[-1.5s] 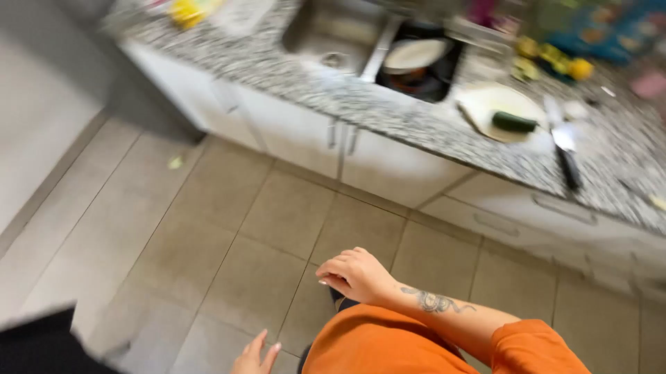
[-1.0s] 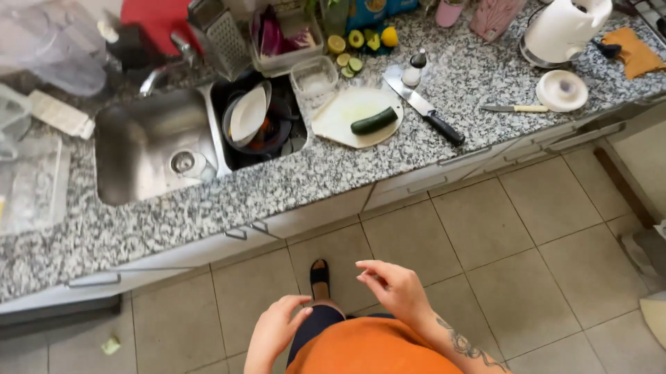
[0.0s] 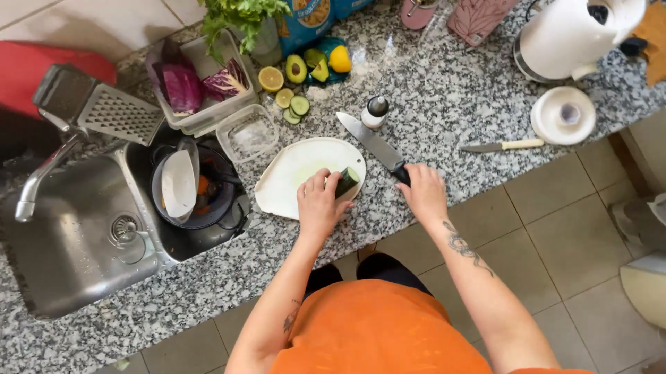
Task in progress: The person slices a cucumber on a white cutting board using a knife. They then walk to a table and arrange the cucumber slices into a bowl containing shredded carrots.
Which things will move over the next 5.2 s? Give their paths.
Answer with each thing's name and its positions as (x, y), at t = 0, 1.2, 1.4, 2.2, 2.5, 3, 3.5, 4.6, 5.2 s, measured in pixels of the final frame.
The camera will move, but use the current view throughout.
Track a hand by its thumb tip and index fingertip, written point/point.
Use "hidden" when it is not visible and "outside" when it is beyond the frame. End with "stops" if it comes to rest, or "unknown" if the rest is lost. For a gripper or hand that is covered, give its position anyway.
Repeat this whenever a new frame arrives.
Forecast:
large black-handled knife: (383, 154) (347, 192) (347, 192) (340, 185) (339, 185) (347, 187) (346, 182) (358, 179) (392, 203)
dark green cucumber: (336, 188) (312, 177) (312, 176) (309, 174) stops
small stack of cucumber slices: (297, 109) (297, 109) (297, 109) (297, 109) (297, 109) (298, 105) (301, 120) (334, 142) (334, 142)
round cucumber slice: hidden hidden hidden hidden hidden (336, 170) (336, 170) (343, 158) (340, 130)
left hand: (348, 205)/(338, 177) (313, 188)/(327, 172) (312, 189)/(327, 172) (313, 186)/(325, 169) (312, 187)/(325, 169) (293, 109)/(287, 91) (287, 121)/(290, 102) (333, 167)/(338, 153) (338, 137)/(335, 111)
right hand: (400, 185)/(407, 167) (354, 226)/(359, 215) (353, 228)/(360, 216) (341, 209)/(346, 206) (341, 206)/(347, 201) (352, 203)/(355, 192) (355, 207)/(360, 194) (356, 195)/(365, 178) (393, 230)/(401, 212)

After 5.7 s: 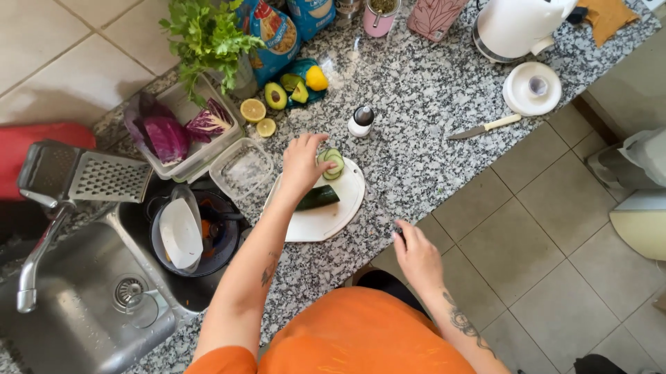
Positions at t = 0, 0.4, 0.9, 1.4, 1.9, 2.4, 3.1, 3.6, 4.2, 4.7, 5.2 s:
large black-handled knife: (393, 222) (352, 214) (346, 210) (338, 201) (340, 200) (327, 190) (331, 191) (320, 182) (332, 186) (338, 187) (337, 198)
left hand: (333, 165)/(326, 136) (327, 208)/(326, 192) (327, 209)/(326, 192) (327, 205)/(327, 188) (323, 208)/(323, 190) (323, 208)/(322, 192) (320, 203)/(317, 186) stops
right hand: (392, 235)/(393, 221) (366, 243)/(368, 232) (358, 238)/(363, 229) (345, 221)/(350, 218) (349, 223)/(355, 219) (336, 210)/(342, 207) (344, 214)/(348, 212) (331, 203)/(335, 201) (347, 206)/(350, 208) (353, 210)/(356, 206) (353, 224)/(357, 217)

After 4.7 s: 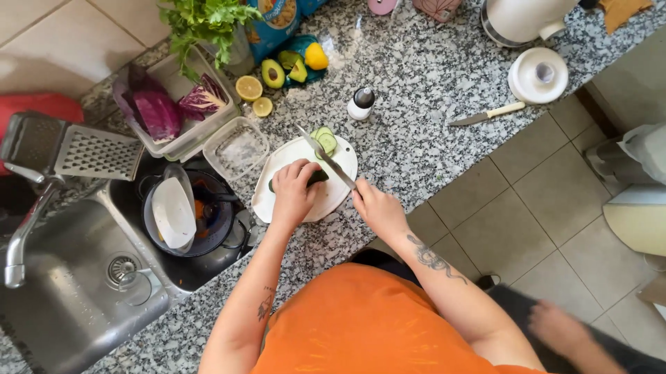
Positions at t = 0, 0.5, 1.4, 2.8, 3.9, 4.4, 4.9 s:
large black-handled knife: (338, 170) (336, 182) (323, 165) (413, 137) hidden hidden (379, 151)
dark green cucumber: (300, 180) (299, 180) (296, 181) (286, 183) stops
round cucumber slice: hidden hidden hidden hidden (387, 221) (385, 240) (383, 270)
left hand: (319, 185)/(317, 170) (318, 186)/(316, 169) (317, 185)/(313, 169) (351, 203)/(348, 189) (314, 288)/(312, 285) unknown
right hand: (352, 194)/(356, 190) (352, 208)/(356, 201) (337, 182)/(339, 182) (406, 161)/(416, 140) (396, 234)/(395, 231) (385, 224)/(384, 223) (378, 267)/(382, 266)

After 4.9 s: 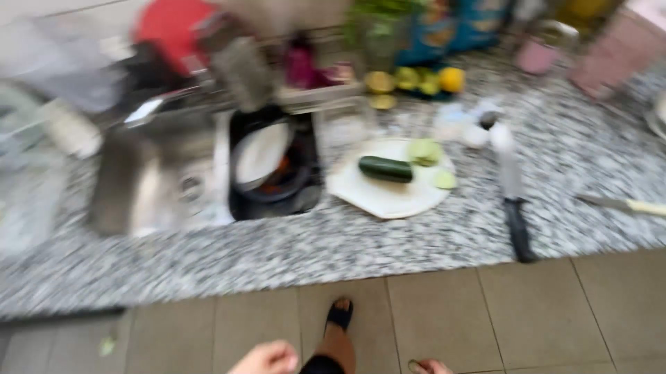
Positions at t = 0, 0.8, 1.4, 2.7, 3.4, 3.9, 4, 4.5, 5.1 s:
large black-handled knife: (511, 192) (511, 192) (511, 192) (511, 192) (535, 232) (460, 200) (460, 199) (460, 197) (449, 194)
dark green cucumber: (385, 169) (385, 169) (385, 169) (385, 169) (411, 195) stops
round cucumber slice: (416, 367) (196, 135) (180, 117) hidden hidden hidden hidden hidden hidden
right hand: (411, 360)/(415, 364) (201, 138)/(201, 136) (179, 124)/(181, 120) (505, 169)/(510, 167) (529, 261)/(535, 253) (464, 233)/(470, 232) (464, 233)/(469, 232) (462, 225)/(466, 228) (452, 215)/(454, 220)

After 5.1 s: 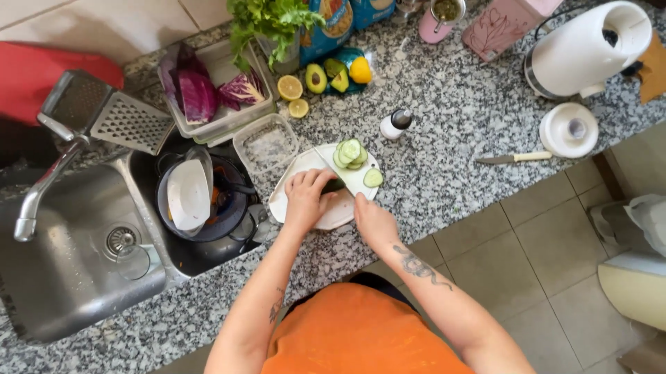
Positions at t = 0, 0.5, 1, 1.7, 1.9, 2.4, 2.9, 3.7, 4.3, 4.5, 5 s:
right hand: (356, 207)/(359, 208) (362, 214)/(366, 218) (347, 202)/(351, 205) (355, 213)/(359, 217) (356, 216)/(360, 220) (348, 208)/(351, 213) (353, 209)/(355, 214) (346, 213)/(352, 215) (347, 213)/(350, 215) (353, 207)/(357, 210) (352, 218)/(355, 221)

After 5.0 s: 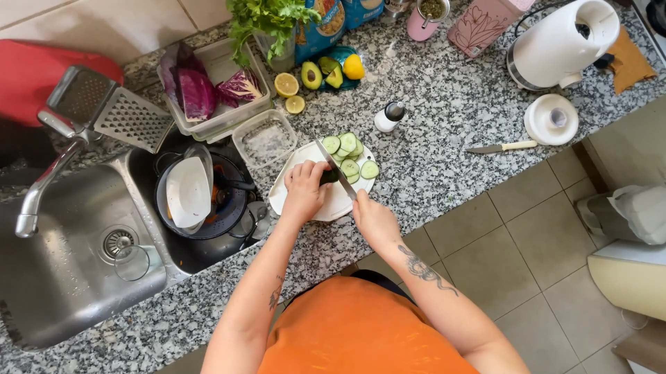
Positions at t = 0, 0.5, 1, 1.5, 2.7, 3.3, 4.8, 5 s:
large black-handled knife: (346, 184) (330, 167) (340, 184) (345, 178) (331, 171) (341, 178) (335, 178) (328, 173)
right hand: (354, 202)/(357, 206) (340, 191)/(345, 192) (349, 200)/(351, 205) (355, 199)/(359, 203) (341, 194)/(345, 197) (352, 200)/(356, 205) (342, 197)/(346, 200) (333, 192)/(339, 195)

